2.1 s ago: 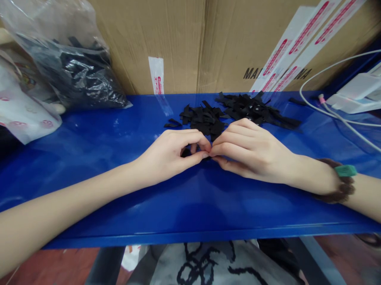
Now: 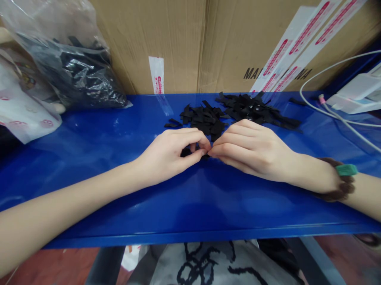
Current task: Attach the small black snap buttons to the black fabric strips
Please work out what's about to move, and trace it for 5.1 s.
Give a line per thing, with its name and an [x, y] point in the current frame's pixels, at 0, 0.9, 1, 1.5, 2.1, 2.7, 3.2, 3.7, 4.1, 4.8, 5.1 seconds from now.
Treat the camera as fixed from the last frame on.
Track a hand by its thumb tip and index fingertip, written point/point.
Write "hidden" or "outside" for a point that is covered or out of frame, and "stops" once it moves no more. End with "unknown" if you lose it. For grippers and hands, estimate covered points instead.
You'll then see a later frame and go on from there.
black fabric strip: [189, 151] [197, 154] [199, 151] [205, 144] [204, 144] [205, 142] [205, 143] [205, 143] [217, 127] [234, 116] [250, 107]
left hand: [203, 151]/[207, 154] [194, 141]/[198, 141] [194, 141]/[198, 141] [195, 141]/[197, 142] [194, 141]/[197, 142] [194, 141]/[196, 143] [195, 142]/[197, 143] [195, 141]/[197, 143] [192, 135]/[195, 136] stops
right hand: [219, 157]/[215, 154] [218, 157]/[212, 152] [218, 152]/[213, 148] [220, 143]/[215, 140] [219, 144]/[213, 140] [221, 141]/[216, 138] [220, 143]/[215, 141] [220, 144]/[214, 141] [228, 129]/[223, 129] [236, 110]/[234, 110] [254, 101]/[256, 106]

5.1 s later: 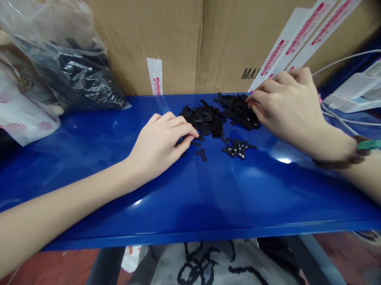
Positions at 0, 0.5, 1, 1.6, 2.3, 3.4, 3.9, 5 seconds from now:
black fabric strip: hidden hidden hidden hidden hidden [195, 139] [191, 132] [193, 138]
left hand: [191, 136]/[194, 138] [192, 137]/[194, 138] [193, 137]/[195, 138] [194, 142]/[196, 144] [189, 136]/[190, 136] [187, 134]/[193, 136] [183, 130]/[191, 132] [190, 139]/[190, 140]
right hand: [251, 101]/[254, 106] [229, 125]/[224, 123] [227, 127]/[221, 126] [228, 128]/[227, 128] [225, 135]/[223, 133] [223, 138]/[219, 139] [220, 144]/[217, 145] [220, 145]/[215, 143]

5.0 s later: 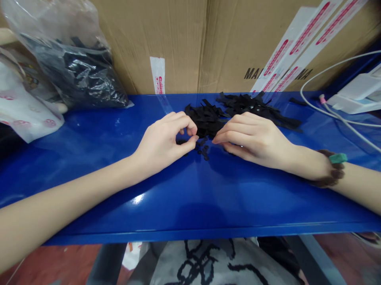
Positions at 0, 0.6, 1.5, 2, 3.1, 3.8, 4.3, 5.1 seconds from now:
black fabric strip: [195, 137] [196, 137] [203, 138] [205, 140] [212, 137] [213, 141] [212, 142] [211, 139]
left hand: [192, 138]/[192, 139] [190, 139]/[195, 132] [194, 140]/[200, 134] [198, 144]/[205, 137] [208, 145]/[206, 144] [209, 147]/[207, 150] [208, 148]/[202, 150] [206, 144]/[201, 146]
right hand: [222, 144]/[217, 143] [222, 146]/[217, 145] [221, 150]/[213, 148] [221, 150]/[212, 148] [232, 129]/[223, 128] [224, 151]/[214, 147] [224, 141]/[218, 139] [222, 146]/[216, 143]

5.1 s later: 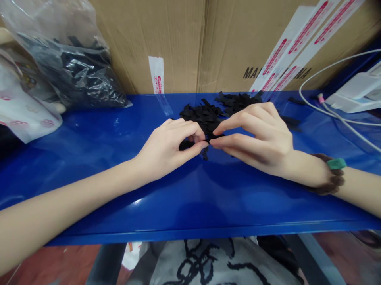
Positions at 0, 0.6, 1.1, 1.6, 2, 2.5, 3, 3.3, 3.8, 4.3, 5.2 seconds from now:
black fabric strip: [210, 139] [210, 141] [207, 145] [201, 149] [208, 146] [209, 147] [209, 146] [209, 146] [209, 150] stops
left hand: [205, 144]/[200, 145] [205, 146]/[200, 148] [204, 151]/[203, 153] [203, 152]/[202, 155] [205, 148]/[200, 151] [205, 146]/[205, 148] [204, 146]/[205, 146] [204, 148]/[206, 147] [205, 150]/[206, 151] [204, 150]/[204, 152] [204, 150]/[202, 153]
right hand: [221, 145]/[215, 142] [219, 148]/[212, 147] [217, 153]/[209, 150] [215, 155]/[209, 152] [218, 150]/[213, 149] [216, 149]/[214, 147] [215, 149]/[214, 145] [216, 148]/[216, 146] [216, 149]/[214, 149] stops

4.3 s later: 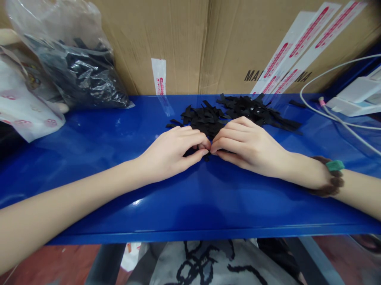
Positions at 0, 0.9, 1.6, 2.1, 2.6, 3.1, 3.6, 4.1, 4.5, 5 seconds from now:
black fabric strip: [210, 152] [209, 152] [208, 147] [210, 142] [210, 146] [211, 148] stops
left hand: [206, 152]/[205, 154] [205, 152]/[204, 155] [202, 147]/[205, 147] [204, 145]/[206, 146] [206, 147]/[207, 149] [207, 149]/[206, 152] [207, 149]/[205, 153] stops
right hand: [217, 152]/[214, 151] [217, 152]/[214, 152] [220, 152]/[214, 150] [221, 142]/[213, 138] [219, 145]/[213, 142] [219, 147]/[215, 145] [218, 149]/[213, 147] [219, 151]/[215, 151] stops

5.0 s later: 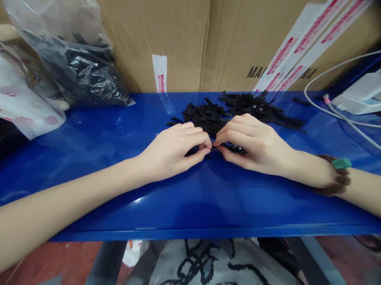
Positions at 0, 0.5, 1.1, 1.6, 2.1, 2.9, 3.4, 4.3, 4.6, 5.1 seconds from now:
right hand: [222, 149]/[218, 148] [222, 149]/[215, 147] [220, 154]/[215, 152] [218, 153]/[215, 149] [219, 153]/[215, 150] [218, 155]/[214, 153] [219, 156]/[214, 154] [222, 154]/[216, 153] [222, 153]/[216, 152] [222, 150]/[219, 149]

